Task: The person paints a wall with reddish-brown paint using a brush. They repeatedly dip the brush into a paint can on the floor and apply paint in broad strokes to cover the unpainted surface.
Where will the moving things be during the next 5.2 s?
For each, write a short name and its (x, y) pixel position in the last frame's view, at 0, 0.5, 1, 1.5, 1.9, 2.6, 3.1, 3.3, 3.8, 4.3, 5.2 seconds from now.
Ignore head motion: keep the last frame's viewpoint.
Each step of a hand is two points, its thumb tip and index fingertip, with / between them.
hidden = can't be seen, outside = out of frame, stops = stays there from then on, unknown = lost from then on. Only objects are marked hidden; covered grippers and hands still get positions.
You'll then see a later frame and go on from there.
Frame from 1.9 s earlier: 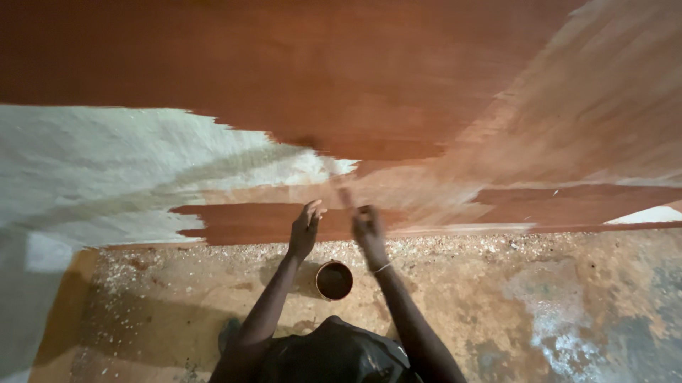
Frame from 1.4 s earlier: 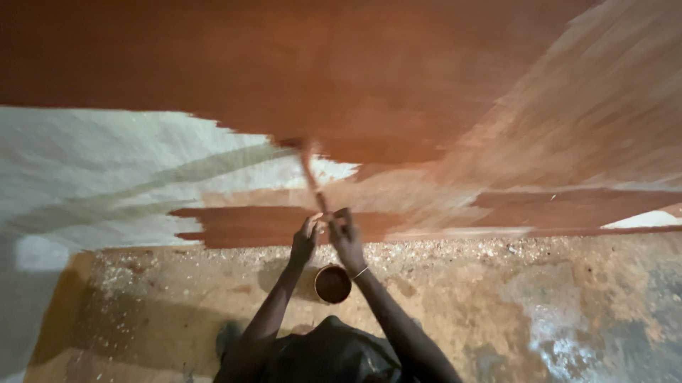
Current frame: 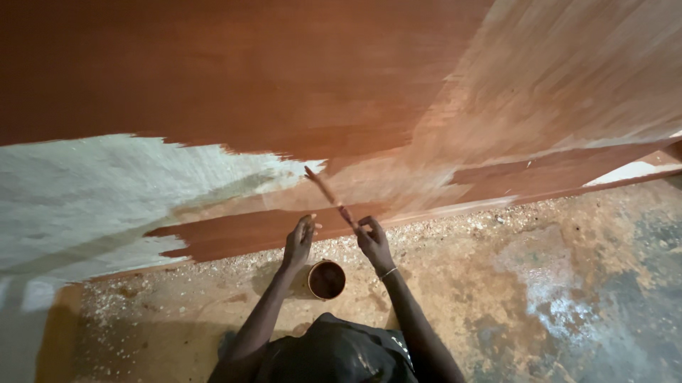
paint brush: (334, 200) (391, 186) (440, 182) (397, 178) (361, 171) (294, 168) (401, 166) (293, 169) (391, 162) (374, 160) (450, 163)
left hand: (313, 225)/(314, 215) (311, 225)/(311, 215) (313, 214)/(312, 203) (319, 209)/(316, 196) (320, 210)/(318, 198) (301, 211)/(299, 199) (299, 208)/(297, 198) (297, 210)/(297, 201) (299, 202)/(298, 192) (307, 202)/(306, 190) (319, 199)/(318, 188)
right hand: (358, 225)/(359, 224) (397, 212)/(398, 212) (432, 206)/(432, 212) (405, 205)/(404, 206) (374, 202)/(369, 201) (311, 200)/(313, 201) (391, 197)/(393, 201) (309, 201)/(309, 199) (388, 195)/(387, 199) (386, 187)/(387, 186) (447, 192)/(450, 197)

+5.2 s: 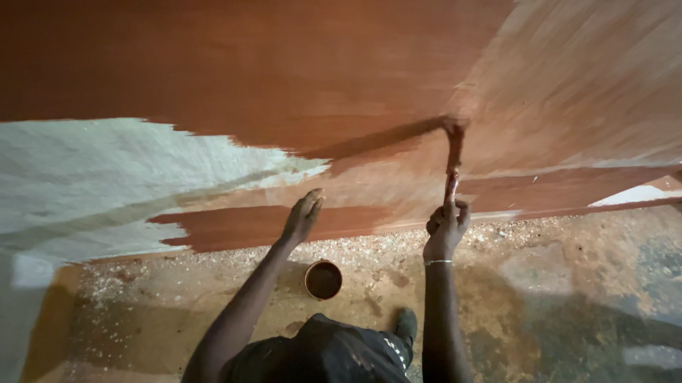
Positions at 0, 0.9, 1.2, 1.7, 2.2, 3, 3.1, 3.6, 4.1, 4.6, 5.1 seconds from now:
paint brush: (453, 168) (395, 156) (360, 170) (274, 161) (404, 169) (417, 184) (410, 177) (376, 178) (325, 187) (398, 182) (413, 179)
left hand: (322, 201)/(321, 189) (322, 195)/(322, 183) (317, 193)/(317, 179) (301, 208)/(301, 190) (297, 197)/(296, 185) (296, 202)/(296, 191) (299, 203)/(299, 193) (303, 206)/(301, 195) stops
right hand: (449, 196)/(451, 201) (397, 187)/(396, 188) (380, 200)/(377, 208) (288, 203)/(290, 198) (396, 201)/(398, 204) (411, 207)/(414, 210) (406, 205)/(408, 209) (386, 207)/(385, 207) (343, 219)/(347, 219) (397, 213)/(398, 215) (412, 210)/(413, 210)

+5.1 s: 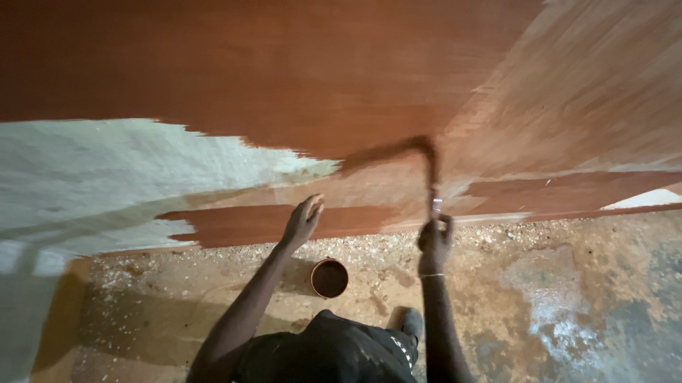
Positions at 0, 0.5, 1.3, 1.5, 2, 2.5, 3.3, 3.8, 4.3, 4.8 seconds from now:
paint brush: (435, 184) (355, 188) (358, 161) (449, 163) (365, 147) (375, 155) (281, 188) (363, 151) (272, 168) (299, 159)
right hand: (433, 216)/(433, 215) (379, 217)/(379, 214) (374, 195)/(374, 191) (440, 192)/(440, 197) (389, 184)/(386, 182) (392, 192)/(393, 191) (317, 216)/(317, 206) (365, 188)/(367, 185) (302, 199)/(304, 193) (318, 199)/(318, 197)

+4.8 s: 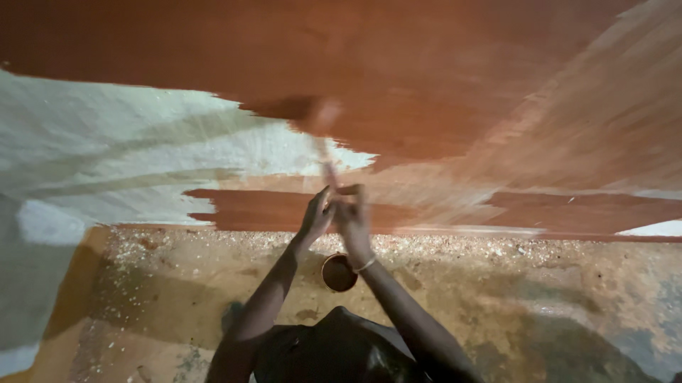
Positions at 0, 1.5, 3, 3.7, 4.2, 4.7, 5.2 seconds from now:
paint brush: (325, 157) (324, 179) (464, 173) (451, 189) (336, 189) (333, 177) (452, 178)
left hand: (337, 199)/(336, 188) (331, 202)/(333, 194) (342, 206)/(345, 200) (343, 210)/(345, 205) (340, 210)/(344, 204) (331, 207)/(336, 202) (337, 201)/(337, 193)
right hand: (339, 199)/(339, 197) (353, 215)/(351, 212) (465, 208)/(468, 204) (449, 221)/(449, 219) (366, 225)/(363, 220) (348, 221)/(361, 204) (442, 212)/(442, 215)

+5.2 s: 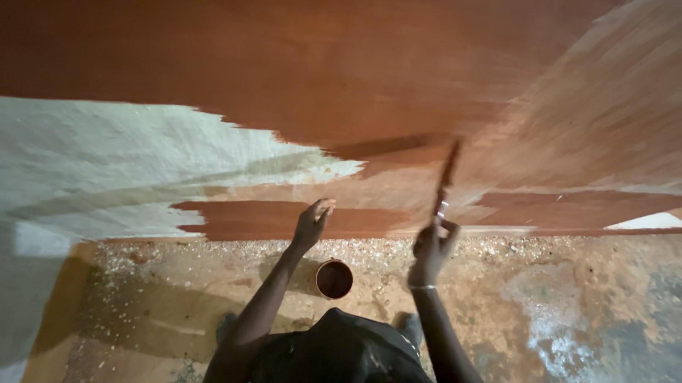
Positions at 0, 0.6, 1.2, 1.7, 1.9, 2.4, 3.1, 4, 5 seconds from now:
paint brush: (445, 186) (460, 189) (391, 173) (303, 189) (456, 196) (379, 191) (400, 188) (343, 297) (336, 286)
left hand: (332, 209)/(332, 201) (332, 199)/(328, 179) (321, 203)/(316, 184) (327, 213)/(325, 196) (329, 216)/(326, 200) (339, 221)/(339, 206) (337, 230)/(339, 215) (300, 316)/(294, 300) (283, 313)/(296, 295)
right hand: (436, 219)/(436, 222) (446, 222)/(448, 223) (396, 216)/(393, 209) (340, 231)/(342, 222) (461, 229)/(460, 234) (397, 232)/(399, 224) (421, 226)/(420, 222) (353, 322)/(357, 313) (342, 303)/(340, 290)

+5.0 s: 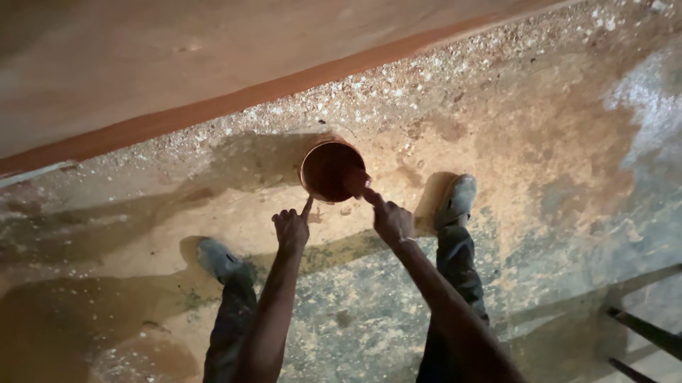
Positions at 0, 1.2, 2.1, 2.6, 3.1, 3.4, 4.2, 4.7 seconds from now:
paint brush: (361, 186) (381, 188) (399, 185) (405, 210) (461, 317) (572, 283) (607, 155) (544, 146)
left hand: (300, 221)/(310, 195) (310, 225)/(313, 195) (321, 226)/(313, 197) (313, 219)/(305, 224) (302, 283)/(285, 241) (368, 332)/(345, 282) (320, 294)/(287, 254) (313, 299)/(283, 254)
right hand: (376, 208)/(368, 192) (402, 211)/(390, 218) (408, 219)/(414, 217) (433, 273)/(426, 269) outside/(455, 377) (565, 343)/(530, 328) (582, 212)/(560, 206) (556, 206)/(527, 206)

